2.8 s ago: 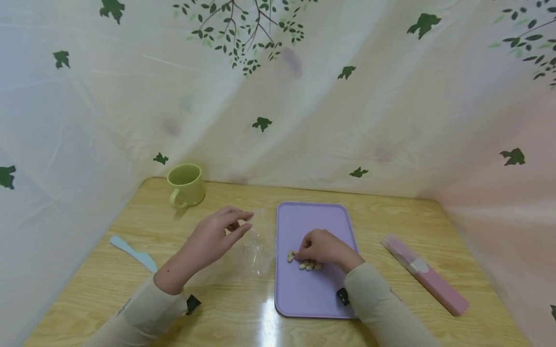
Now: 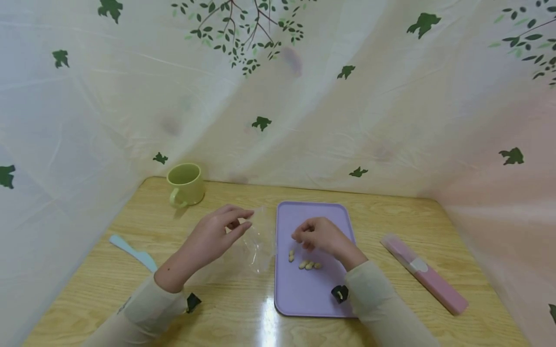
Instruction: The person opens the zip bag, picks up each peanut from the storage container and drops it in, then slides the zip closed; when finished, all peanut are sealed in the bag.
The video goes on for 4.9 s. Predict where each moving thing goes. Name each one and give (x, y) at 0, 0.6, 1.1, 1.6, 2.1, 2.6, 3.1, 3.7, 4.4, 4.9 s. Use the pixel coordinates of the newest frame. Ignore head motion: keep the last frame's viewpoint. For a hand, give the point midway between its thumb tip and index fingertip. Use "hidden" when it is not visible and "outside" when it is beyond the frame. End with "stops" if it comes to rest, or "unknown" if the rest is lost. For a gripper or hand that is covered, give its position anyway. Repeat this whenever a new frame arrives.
peanut in shell: (292, 254) (291, 256) (289, 258) (293, 242) (285, 228) (273, 234) (270, 234) hidden hidden hidden
right hand: (295, 238) (294, 255) (291, 255) (294, 240) (286, 224) (274, 229) (272, 232) (288, 220) (311, 244) (321, 265)

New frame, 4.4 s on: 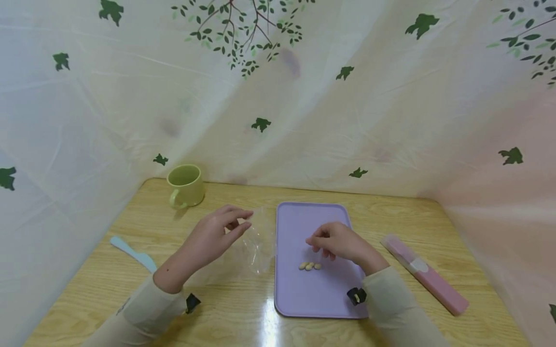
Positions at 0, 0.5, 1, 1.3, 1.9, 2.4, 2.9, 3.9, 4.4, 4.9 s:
peanut in shell: (317, 266) (316, 266) (315, 266) (314, 264) (306, 229) (276, 227) (271, 235) hidden hidden hidden
right hand: (310, 244) (320, 266) (319, 270) (319, 267) (307, 232) (277, 229) (272, 235) (305, 235) (313, 250) (312, 261)

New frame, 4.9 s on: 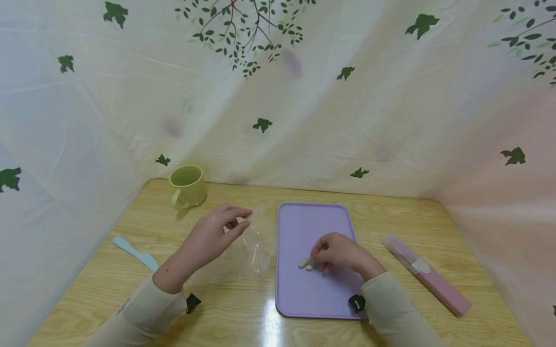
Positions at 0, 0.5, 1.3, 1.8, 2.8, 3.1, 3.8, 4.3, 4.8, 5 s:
peanut in shell: (310, 267) (309, 268) (308, 269) (307, 268) (307, 267) (307, 254) (287, 227) (272, 227) (266, 236) hidden
right hand: (313, 261) (312, 267) (313, 271) (312, 269) (312, 268) (312, 254) (290, 229) (274, 228) (269, 235) (270, 235)

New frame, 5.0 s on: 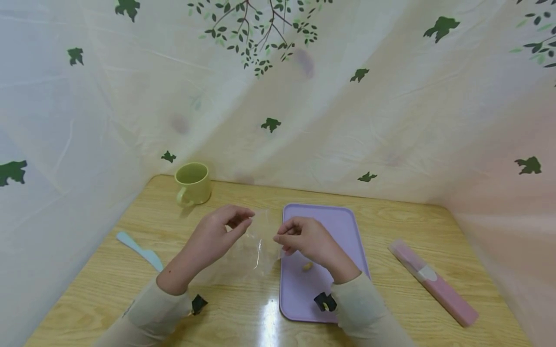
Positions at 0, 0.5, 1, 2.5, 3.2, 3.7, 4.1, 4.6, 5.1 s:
peanut in shell: (308, 266) (308, 266) (308, 266) (306, 268) (308, 263) (310, 253) (304, 245) (294, 243) (283, 245)
right hand: (277, 238) (287, 235) (312, 240) (309, 267) (311, 260) (313, 251) (307, 243) (297, 240) (286, 241)

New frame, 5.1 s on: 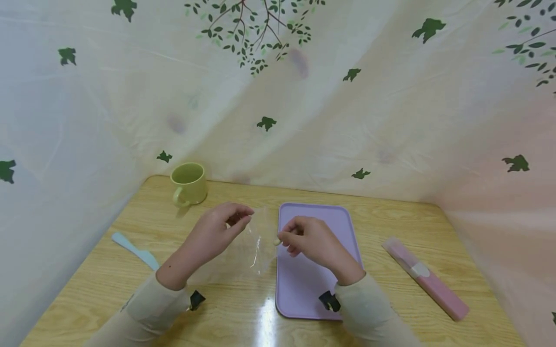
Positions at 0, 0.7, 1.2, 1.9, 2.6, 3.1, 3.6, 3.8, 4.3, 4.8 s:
clear plastic zip bag: (236, 248) (238, 245) (238, 245) (235, 247) (235, 247) (230, 247) (233, 252) (241, 256) (255, 260) (255, 263)
left hand: (252, 217) (253, 215) (253, 215) (251, 214) (257, 210) (263, 200) (254, 204) (247, 206) (226, 205) (213, 218)
right hand: (281, 238) (275, 240) (275, 240) (272, 274) (263, 276) (262, 277) (274, 280) (282, 276) (308, 248) (306, 249)

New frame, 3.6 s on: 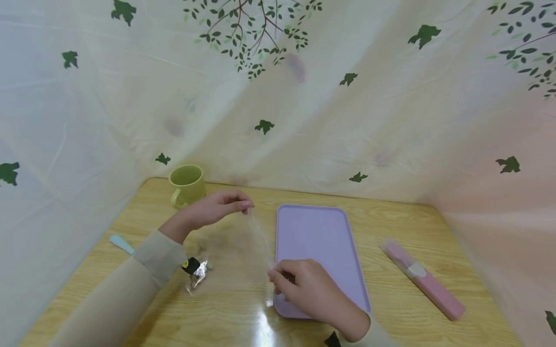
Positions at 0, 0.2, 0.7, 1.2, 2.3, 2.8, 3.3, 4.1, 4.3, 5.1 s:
clear plastic zip bag: (230, 253) (238, 257) (252, 261) (252, 264) (250, 264) (251, 264) (251, 266) (249, 262) (244, 257) hidden
left hand: (251, 206) (244, 208) (223, 206) (211, 220) (233, 237) (237, 236) (247, 244) (245, 234) (234, 226) unknown
right hand: (270, 281) (278, 277) (303, 249) (301, 250) (272, 244) (274, 244) (263, 245) stops

